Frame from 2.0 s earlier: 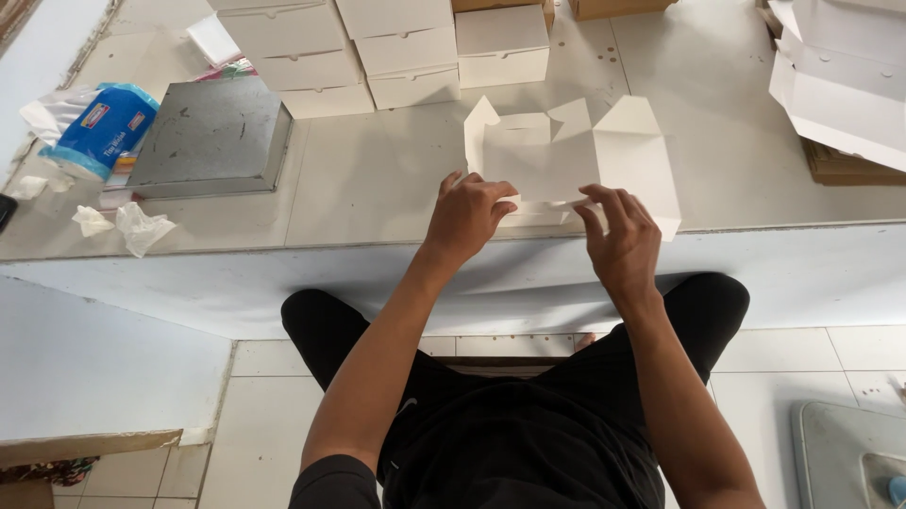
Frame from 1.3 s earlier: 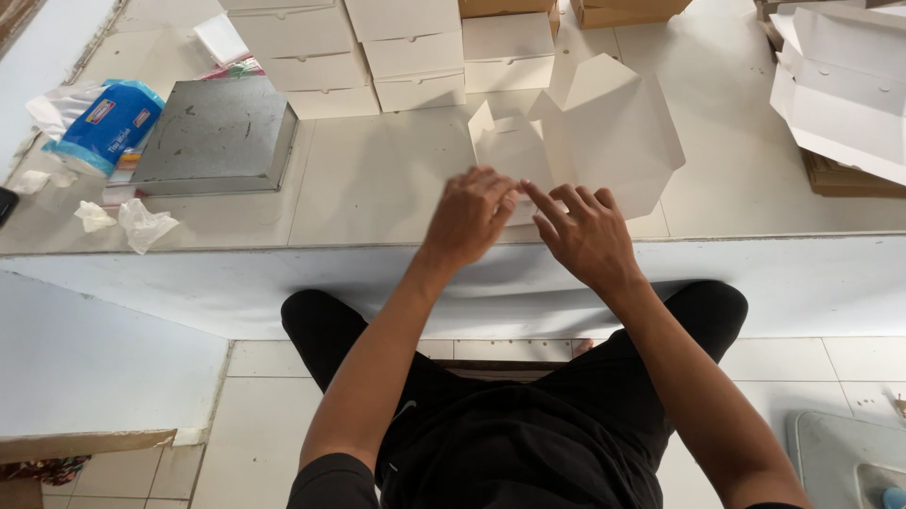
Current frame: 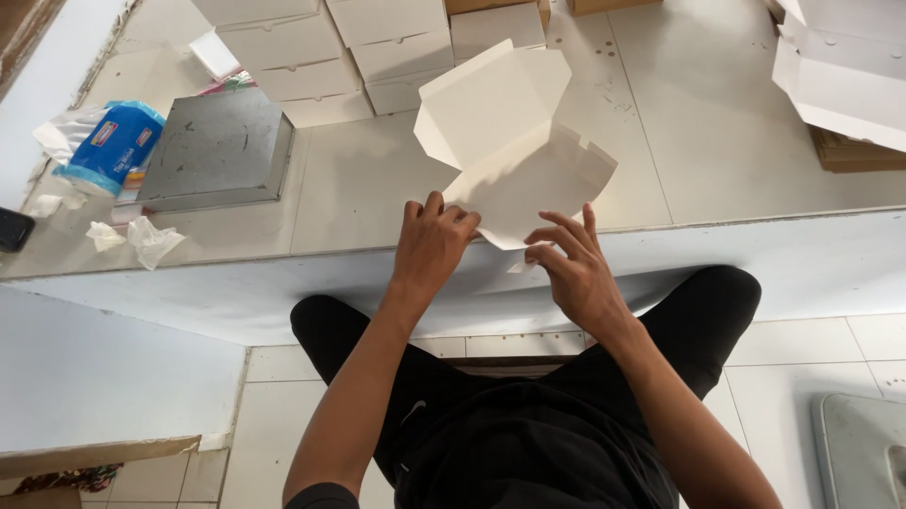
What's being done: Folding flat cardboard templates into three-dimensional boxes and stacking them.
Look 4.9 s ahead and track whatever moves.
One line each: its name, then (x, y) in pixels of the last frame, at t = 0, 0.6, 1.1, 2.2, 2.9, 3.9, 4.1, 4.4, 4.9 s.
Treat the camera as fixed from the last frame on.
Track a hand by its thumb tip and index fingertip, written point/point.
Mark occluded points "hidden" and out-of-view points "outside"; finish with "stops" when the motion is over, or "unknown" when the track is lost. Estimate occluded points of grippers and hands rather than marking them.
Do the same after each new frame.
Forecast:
white cardboard box: (521, 170) (522, 165) (514, 161) (513, 155) (523, 151) (520, 162) (523, 157) (520, 147) (515, 155)
left hand: (476, 233)/(472, 227) (503, 226)/(493, 220) (506, 230)/(496, 222) (497, 199)/(487, 196) (506, 207)/(510, 195) (467, 184)/(473, 155) (456, 174)/(463, 156) (507, 217)/(504, 205) (491, 206)/(489, 200)
right hand: (532, 256)/(528, 262) (547, 236)/(542, 226) (538, 233)/(529, 218) (543, 217)/(532, 204) (544, 214)/(534, 188) (570, 181)/(572, 163) (567, 184)/(572, 170) (585, 185)/(570, 188) (543, 193)/(580, 121)

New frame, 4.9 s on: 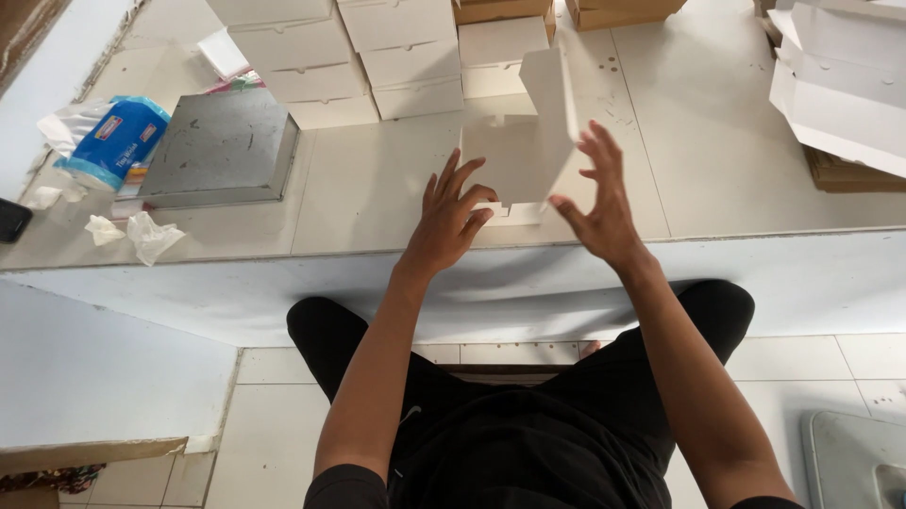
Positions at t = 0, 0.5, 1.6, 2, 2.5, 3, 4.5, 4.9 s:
white cardboard box: (521, 161) (493, 168) (496, 167) (500, 164) (512, 172) (528, 173) stops
left hand: (494, 210)/(493, 204) (474, 208)/(475, 192) (454, 210)/(442, 168) (447, 199)/(436, 163) (480, 216)/(450, 155) (493, 216)/(451, 139) (500, 234)/(476, 151) (501, 236)/(476, 151)
right hand: (547, 199)/(586, 130) (498, 241)/(487, 186) (497, 210)/(496, 185) (482, 213)/(500, 184) (558, 177)/(544, 176) (468, 195)/(490, 174) (529, 192)/(527, 172) (533, 185)/(530, 167)

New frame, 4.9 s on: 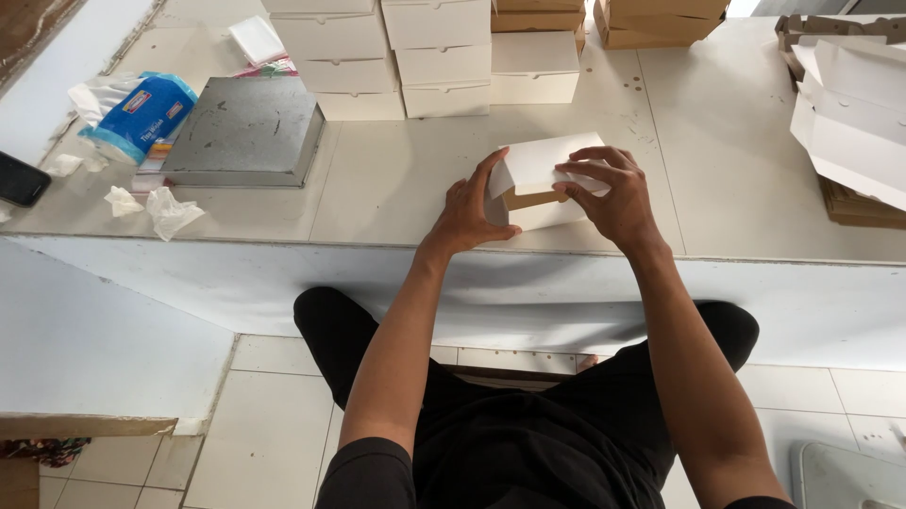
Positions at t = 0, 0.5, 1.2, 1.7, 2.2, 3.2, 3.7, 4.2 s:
right hand: (559, 188)/(558, 170) (560, 200)/(553, 184) (600, 181)/(597, 170) (595, 189)/(594, 178) (531, 204)/(525, 185) (517, 191)/(511, 170) (541, 192)/(541, 157) (530, 203)/(526, 184)

